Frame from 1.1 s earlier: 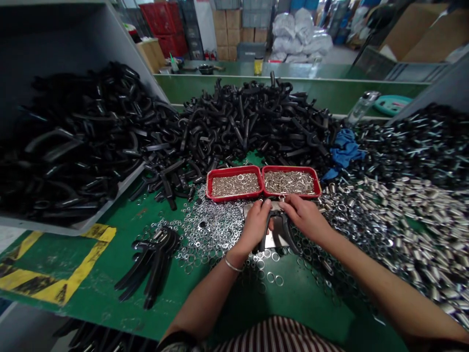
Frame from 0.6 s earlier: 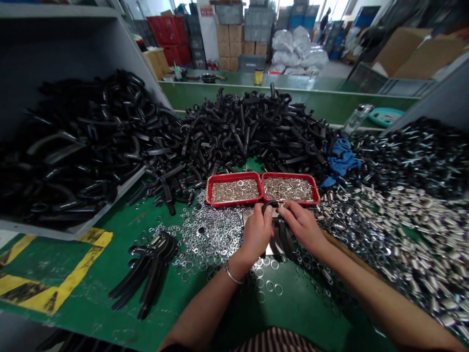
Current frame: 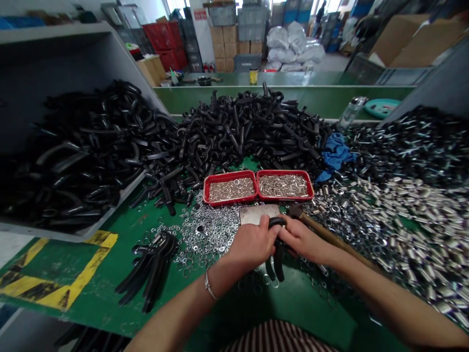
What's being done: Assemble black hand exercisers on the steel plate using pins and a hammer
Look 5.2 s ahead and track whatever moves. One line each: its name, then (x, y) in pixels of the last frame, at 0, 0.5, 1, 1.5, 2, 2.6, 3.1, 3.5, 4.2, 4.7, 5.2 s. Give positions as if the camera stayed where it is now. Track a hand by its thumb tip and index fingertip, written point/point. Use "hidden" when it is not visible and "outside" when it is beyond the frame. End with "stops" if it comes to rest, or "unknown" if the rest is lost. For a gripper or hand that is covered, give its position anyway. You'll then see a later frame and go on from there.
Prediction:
black hand exerciser: (276, 241) (265, 229) (265, 229) (265, 229) (265, 229) (267, 231) (269, 228) (270, 228) (263, 227) (261, 229) (261, 233)
wooden-handled hammer: (331, 239) (331, 239) hidden hidden hidden (329, 239) (332, 228) (324, 236) (356, 234) (363, 230) (363, 230)
red-handled screwdriver: hidden hidden hidden hidden hidden (309, 231) (309, 231) (309, 231) (309, 231) (297, 212) (267, 207)
left hand: (274, 232)/(267, 224) (268, 194)/(266, 195) (271, 183)/(269, 184) (271, 182)/(271, 183) (251, 205)/(252, 205) (265, 221)/(261, 223) (274, 234)/(269, 227) (269, 237)/(259, 210) (257, 222)/(253, 207) (260, 234)/(254, 218) (259, 232)/(256, 220)
right hand: (272, 227)/(273, 233) (283, 188)/(284, 189) (279, 181)/(279, 183) (283, 212)/(283, 215) (276, 210)/(277, 214) (303, 220)/(311, 218) (304, 221)/(302, 216) (293, 225)/(292, 223) (329, 214)/(331, 218) (293, 212)/(301, 213) (267, 208)/(271, 209)

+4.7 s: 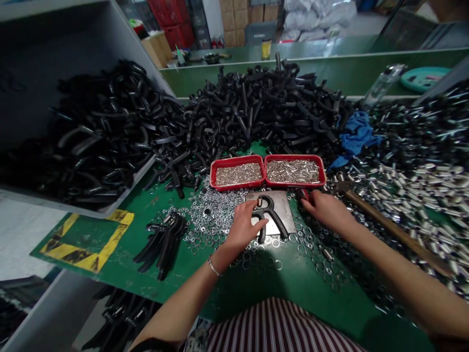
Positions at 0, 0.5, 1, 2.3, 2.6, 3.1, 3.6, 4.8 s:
red-handled screwdriver: (306, 197) (271, 189) (261, 197) (306, 208) stops
left hand: (266, 219)/(260, 203) (265, 217)/(262, 205) (265, 218)/(262, 205) (226, 172)/(227, 173) (225, 170)/(225, 171) (228, 172)/(233, 173) (244, 212)/(244, 212) (268, 209)/(267, 208)
right hand: (302, 199)/(310, 200) (274, 194)/(278, 194) (263, 203)/(264, 200) (249, 172)/(250, 172) (248, 168)/(248, 170) (284, 210)/(286, 210) (285, 212)/(288, 213) (272, 210)/(272, 211)

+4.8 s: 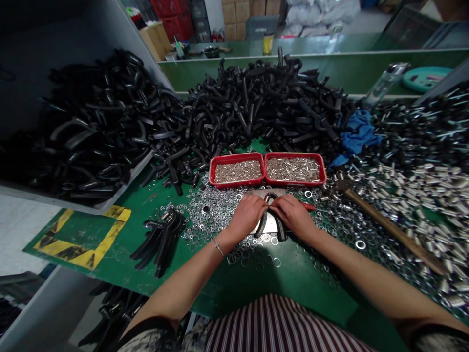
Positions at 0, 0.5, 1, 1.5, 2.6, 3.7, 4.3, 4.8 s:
wooden-handled hammer: (383, 222) (383, 222) (386, 224) (384, 222) (381, 236) (321, 233) (325, 232) (330, 223)
left hand: (268, 207)/(267, 206) (268, 208)/(266, 211) (268, 209)/(265, 211) (269, 209)/(266, 209) (255, 183)/(257, 181) (267, 191)/(270, 193) (270, 192)/(272, 194) (271, 195)/(271, 196)
right hand: (272, 208)/(272, 210) (273, 212)/(269, 212) (353, 207)/(349, 203) (363, 211)/(367, 210) (353, 226)/(351, 234) (304, 219)/(305, 232) (309, 218)/(306, 230) (310, 213)/(303, 214)

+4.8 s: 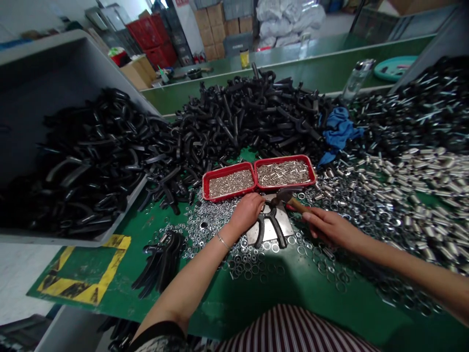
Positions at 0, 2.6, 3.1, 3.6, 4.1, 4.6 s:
wooden-handled hammer: (322, 224) (381, 207) (394, 215) stops
black exerciser handle: hidden hidden (127, 203) (230, 245) (229, 228) (260, 225)
silver coil spring: hidden hidden hidden hidden (311, 187) (303, 204)
right hand: (303, 216)/(298, 217) (363, 198)/(364, 193) (325, 196)/(328, 198) (328, 185)/(323, 184) (311, 193)/(308, 190) (310, 207)/(306, 204)

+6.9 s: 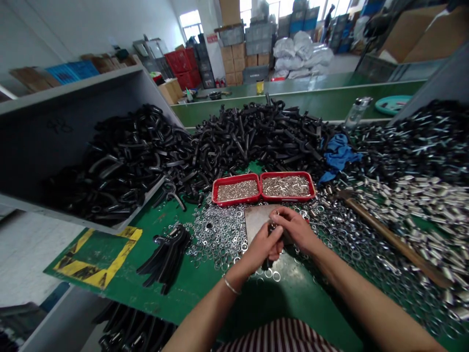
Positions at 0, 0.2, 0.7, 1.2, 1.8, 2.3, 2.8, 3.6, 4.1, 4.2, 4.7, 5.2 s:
black exerciser handle: (271, 242) (271, 243) (266, 220) (262, 217) (262, 219) (263, 216) (259, 218) (258, 221) (257, 215) (257, 215) (267, 218) (263, 217)
silver coil spring: (272, 224) (272, 226) (259, 198) (256, 201) (259, 203) (259, 206) (249, 200) (254, 199) (255, 202) (253, 200) (262, 209) (258, 206)
black-knobbed adjusting screw: hidden hidden hidden hidden hidden hidden hidden (267, 211) (266, 213) (266, 212) (272, 221) (270, 220)
right hand: (272, 217)/(272, 218) (275, 219)/(273, 220) (293, 231)/(292, 235) (296, 223)/(297, 227) (274, 218)/(276, 214) (286, 214)/(286, 213) (341, 174)/(342, 171) (270, 219)/(269, 213) (269, 207)/(268, 231) (263, 216)/(269, 218) (273, 211)/(272, 239) (266, 224)/(270, 230)

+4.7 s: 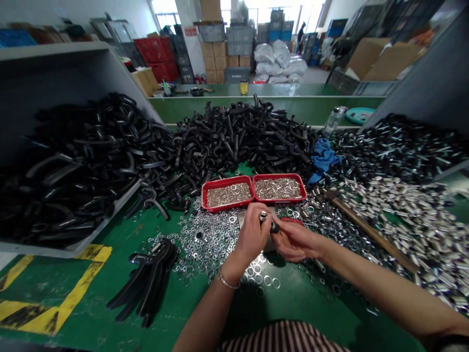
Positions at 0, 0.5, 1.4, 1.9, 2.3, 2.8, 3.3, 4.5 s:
wooden-handled hammer: (367, 228) (367, 228) (367, 228) (367, 228) (367, 228) (365, 226) (359, 246) (319, 245)
black exerciser handle: (270, 225) (264, 223) (266, 225) (270, 241) (264, 232) (264, 232) (264, 232) (267, 236)
silver coil spring: (263, 215) (257, 211) (258, 213) (272, 221) (273, 226) stops
left hand: (267, 214)/(269, 214) (262, 212)/(265, 214) (263, 216)/(266, 219) (275, 224)/(274, 227) (276, 197)/(275, 198) (267, 186)/(269, 188) (260, 221)/(259, 216) (276, 244)/(261, 220)
right hand: (276, 217)/(274, 246) (269, 231)/(271, 236) (268, 231)/(273, 237) (279, 239)/(272, 257) (338, 225)/(324, 229) (350, 217)/(347, 208) (336, 224)/(337, 231) (298, 227)/(293, 220)

